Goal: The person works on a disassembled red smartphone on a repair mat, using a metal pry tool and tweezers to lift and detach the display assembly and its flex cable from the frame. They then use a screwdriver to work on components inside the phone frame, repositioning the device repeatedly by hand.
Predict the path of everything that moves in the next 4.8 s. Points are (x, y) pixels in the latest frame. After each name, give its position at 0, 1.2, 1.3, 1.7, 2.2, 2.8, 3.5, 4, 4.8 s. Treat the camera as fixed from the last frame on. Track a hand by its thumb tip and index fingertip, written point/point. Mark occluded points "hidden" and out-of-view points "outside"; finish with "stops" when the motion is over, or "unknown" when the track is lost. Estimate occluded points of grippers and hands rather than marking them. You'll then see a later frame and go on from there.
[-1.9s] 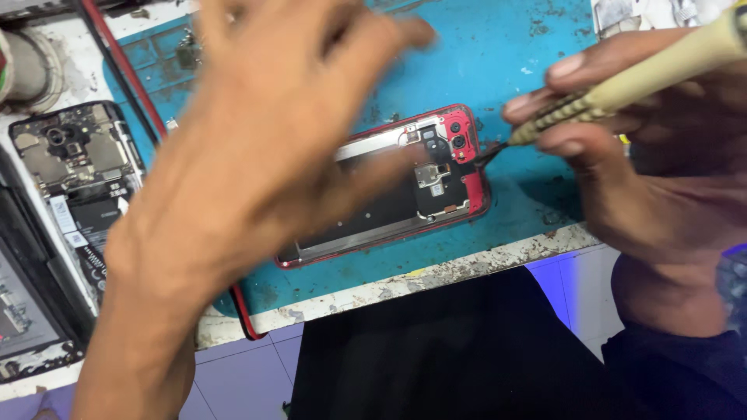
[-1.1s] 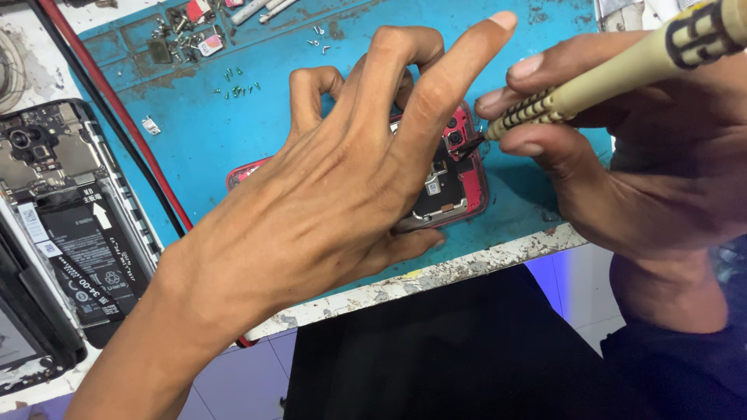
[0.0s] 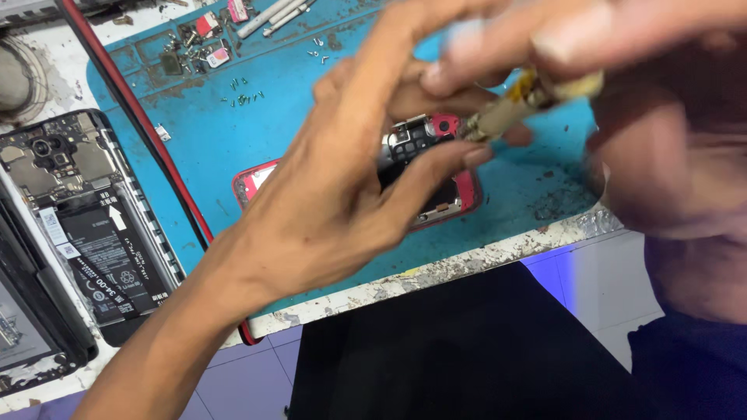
red disassembled smartphone: (360, 183) (355, 188) (358, 186) (358, 191) (361, 188) (368, 202) (368, 202) (354, 196) (355, 227)
cream-handled screwdriver: (519, 105) (536, 116) (539, 130) (541, 129) (583, 80) (664, 24) (635, 90) (531, 168) (507, 284)
left hand: (494, 214)/(472, 13) (445, 243)/(474, 16) (440, 235)/(468, 12) (448, 242)/(466, 8) (457, 222)/outside (362, 100)/outside (381, 160)/(374, 22) (390, 251)/(448, 67) (434, 291)/(448, 264)
right hand: (563, 182)/(546, 96) (544, 131)/(574, 72) (542, 128)/(579, 61) (535, 130)/(588, 58) (547, 96)/(583, 43) (677, 80)/(629, 46) (579, 110)/(594, 65) (483, 198)/(498, 157) (545, 344)/(462, 285)

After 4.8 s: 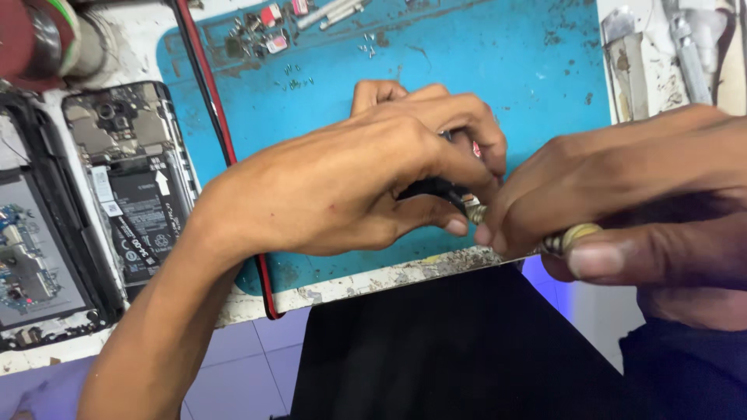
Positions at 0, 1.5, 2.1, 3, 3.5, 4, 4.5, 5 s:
red disassembled smartphone: (403, 187) (406, 190) (395, 174) (394, 174) (407, 172) (405, 175) (405, 175) (403, 182)
cream-handled screwdriver: (543, 237) (541, 229) (529, 216) (527, 187) (656, 127) (685, 97) (715, 86) (510, 129)
left hand: (472, 246)/(485, 225) (468, 249)/(476, 212) (422, 223)/(478, 79) (430, 233)/(479, 94) (474, 201)/(476, 157) (392, 69)/(382, 51) (373, 47)/(382, 26) (360, 276)/(342, 113)
right hand: (576, 290)/(500, 239) (573, 276)/(513, 243) (573, 234)/(580, 230) (510, 198)/(521, 163) (655, 150)/(628, 116) (676, 132)/(659, 95) (641, 122)/(633, 82) (490, 241)/(453, 139)

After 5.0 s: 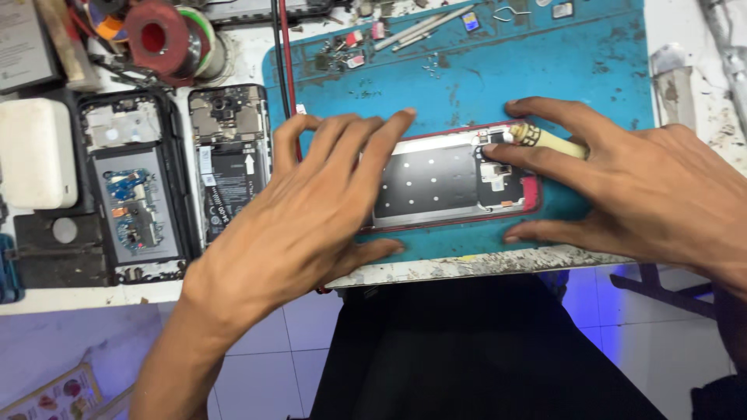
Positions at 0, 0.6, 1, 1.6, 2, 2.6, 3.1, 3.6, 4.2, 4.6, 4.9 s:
red disassembled smartphone: (448, 177) (499, 163) (467, 146) (463, 148) (463, 151) (464, 161) (446, 167) (452, 166) (456, 165) (465, 165) (467, 162)
cream-handled screwdriver: (549, 141) (631, 155) (697, 166) (586, 195) (492, 166) (420, 251) (424, 266) (418, 238) (419, 224) (418, 230) (410, 218)
left hand: (403, 247)/(408, 108) (431, 233)/(427, 90) (386, 220)/(371, 105) (364, 224)/(386, 196) (369, 221)/(384, 202) (369, 227)/(385, 203) (387, 249)/(409, 157) (418, 247)/(407, 141) (429, 255)/(397, 127) (409, 246)/(377, 117) (410, 234)/(375, 108)
right hand: (522, 242)/(496, 146) (588, 213)/(596, 80) (642, 205)/(723, 127) (531, 222)/(560, 173) (460, 183)/(495, 136) (435, 292)/(417, 242) (437, 290)/(430, 257) (422, 268)/(424, 246) (417, 215)/(407, 212) (432, 249)/(416, 224) (417, 222)/(408, 208)

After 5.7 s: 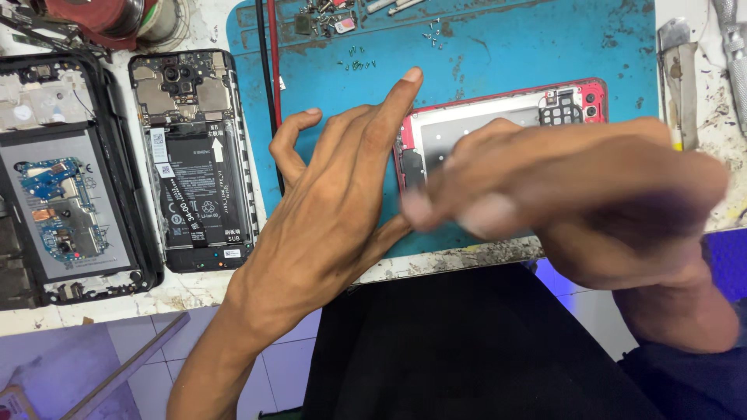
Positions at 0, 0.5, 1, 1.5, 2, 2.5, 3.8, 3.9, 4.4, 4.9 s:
red disassembled smartphone: (502, 142) (499, 142) (499, 143) (501, 141) (508, 140) (534, 141) (487, 149) (490, 148) (486, 137) (492, 136)
cream-handled screwdriver: (480, 217) (485, 218) (483, 203) (457, 195) (679, 107) outside (504, 94) (496, 109) (470, 138) (438, 175)
left hand: (429, 227)/(408, 77) (431, 233)/(410, 78) (429, 230)/(413, 86) (425, 227)/(418, 99) (428, 216)/(431, 198) (441, 64)/(453, 38) (408, 217)/(395, 109) (409, 218)/(396, 109) (425, 199)/(434, 58) (462, 197)/(479, 21)
right hand: (498, 212)/(485, 202) (491, 211)/(486, 205) (484, 207)/(472, 195) (458, 221)/(469, 155) (667, 119)/(695, 88) outside (457, 144)/(472, 88) (441, 155)/(433, 111) (472, 164)/(447, 129) (479, 177)/(485, 157)

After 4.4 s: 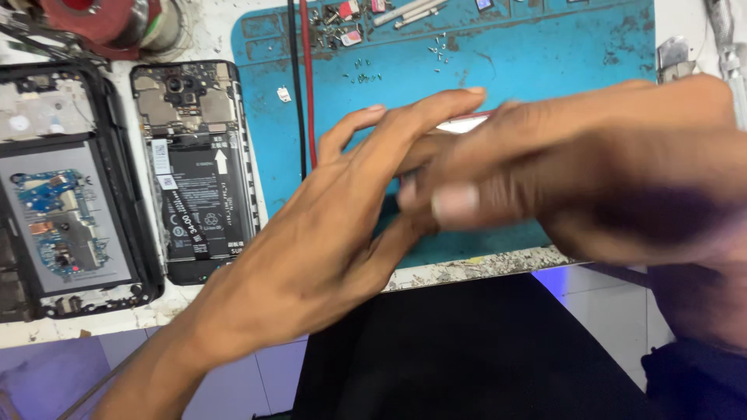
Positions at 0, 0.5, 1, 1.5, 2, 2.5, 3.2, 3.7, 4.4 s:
red disassembled smartphone: (496, 157) (503, 157) (500, 161) (500, 164) (508, 168) (510, 168) (525, 175) (524, 178) (516, 168)
cream-handled screwdriver: (485, 164) (456, 203) (460, 187) (464, 174) (473, 173) (470, 178) (485, 193) (493, 188) (485, 200)
left hand: (439, 221)/(453, 86) (477, 222)/(502, 55) (464, 212)/(435, 37) (431, 191)/(470, 59) (442, 203)/(476, 62) (443, 193)/(474, 68) (483, 213)/(514, 40) (464, 208)/(486, 53) (445, 251)/(476, 85)
right hand: (487, 190)/(467, 160) (497, 205)/(505, 188) (473, 209)/(475, 179) (499, 169)/(473, 160) (495, 154)/(498, 147) (491, 185)/(523, 145) (494, 195)/(523, 178) (512, 167)/(511, 163) (495, 186)/(507, 172)

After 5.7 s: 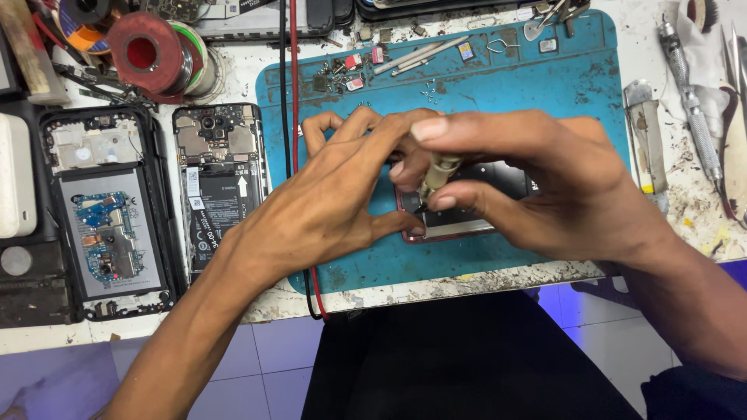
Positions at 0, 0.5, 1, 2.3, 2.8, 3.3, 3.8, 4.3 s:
red disassembled smartphone: (481, 189) (488, 194) (516, 194) (477, 189) (472, 186) (479, 186) (474, 182) (464, 182)
cream-handled screwdriver: (438, 173) (513, 116) outside (455, 122) (448, 121) (410, 180) (412, 175) (414, 169)
left hand: (419, 233)/(431, 119) (424, 199)/(436, 112) (438, 125)/(460, 66) (402, 256)/(397, 134) (404, 249)/(397, 132) (392, 204)/(426, 168) (409, 204)/(403, 166) (414, 194)/(403, 98)
right hand: (444, 199)/(436, 129) (514, 143)/(543, 71) outside (454, 150)/(495, 51) (436, 154)/(458, 64) (440, 209)/(438, 177) (471, 207)/(458, 184) (410, 176)/(390, 151)

